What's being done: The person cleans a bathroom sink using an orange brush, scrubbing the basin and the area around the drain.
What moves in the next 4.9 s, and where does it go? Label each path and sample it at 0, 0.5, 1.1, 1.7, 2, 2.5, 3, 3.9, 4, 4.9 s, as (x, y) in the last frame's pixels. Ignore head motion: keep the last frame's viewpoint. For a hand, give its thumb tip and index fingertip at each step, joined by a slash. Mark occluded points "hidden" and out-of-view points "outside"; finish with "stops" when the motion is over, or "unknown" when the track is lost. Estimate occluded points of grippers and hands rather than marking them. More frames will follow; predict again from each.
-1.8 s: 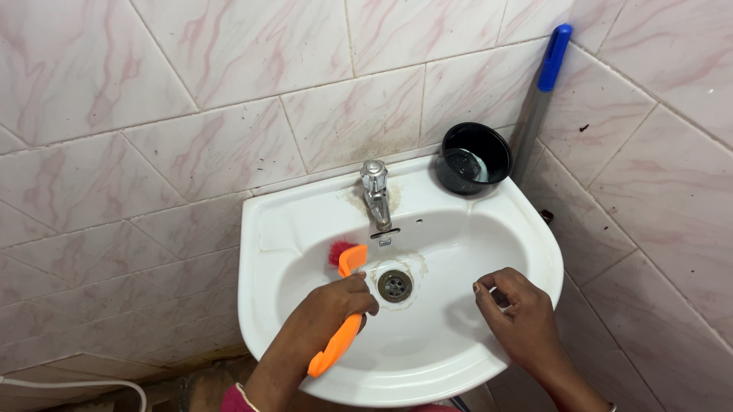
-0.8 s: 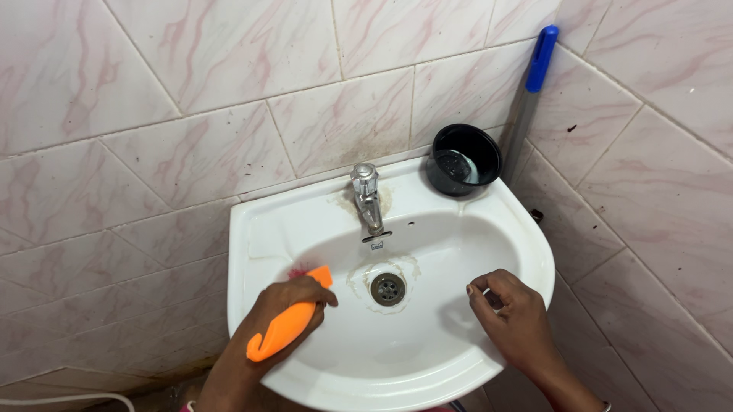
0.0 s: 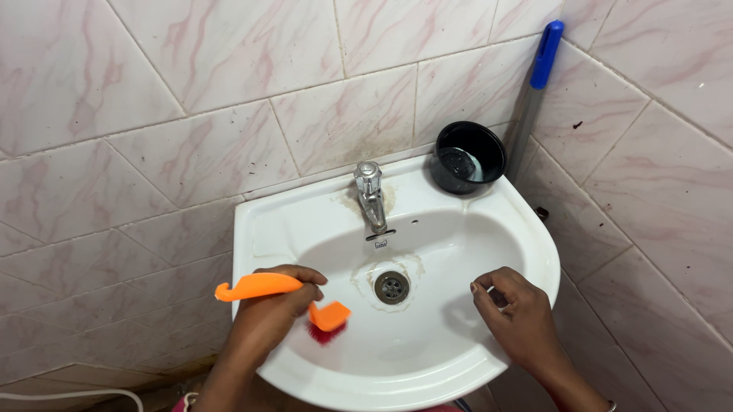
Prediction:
orange scrub brush with red bristles: (293, 290) (327, 289) (338, 295) (405, 323) (410, 330) (488, 266) (499, 256) (461, 257) (487, 254) (480, 257)
left hand: (312, 293)/(321, 287) (333, 276)/(339, 273) (349, 283)/(353, 277) (420, 332)/(405, 276) (418, 351)/(408, 289) (326, 307)/(309, 290) (319, 302)/(306, 291) (318, 305)/(303, 287) stops
right hand: (475, 287)/(477, 290) (476, 288)/(478, 290) (475, 287)/(477, 289) (464, 292)/(450, 296) (435, 357)/(413, 310) (502, 277)/(481, 259) (521, 272)/(503, 257) (486, 267)/(469, 263) (507, 268)/(494, 256) (497, 269)/(487, 256)

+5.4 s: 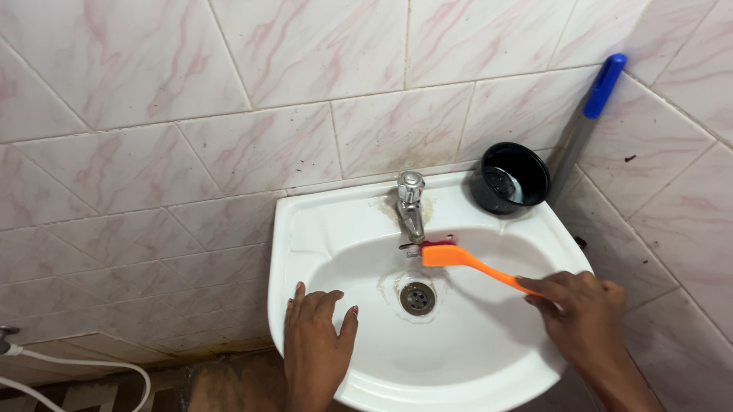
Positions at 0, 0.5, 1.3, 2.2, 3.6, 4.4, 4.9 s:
orange scrub brush with red bristles: (511, 280) (517, 282) (490, 277) (530, 282) (484, 332) (538, 309) (551, 312)
right hand: (529, 298)/(520, 284) (533, 299)/(524, 284) (501, 294)/(497, 280) (540, 294)/(525, 279) (491, 342)/(481, 326) (542, 321)/(523, 302) (539, 321)/(538, 308)

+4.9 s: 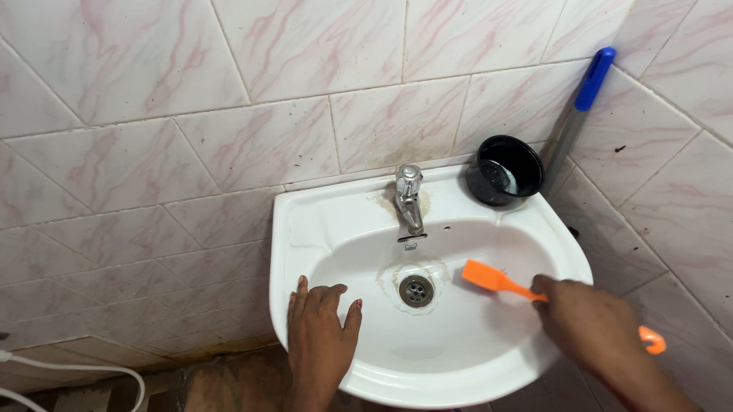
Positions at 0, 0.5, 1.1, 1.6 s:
orange scrub brush with red bristles: (547, 300) (567, 301) (580, 312) (607, 308)
right hand: (537, 309)/(535, 296) (556, 311)/(550, 298) (573, 325)/(562, 310) (612, 323)/(599, 308)

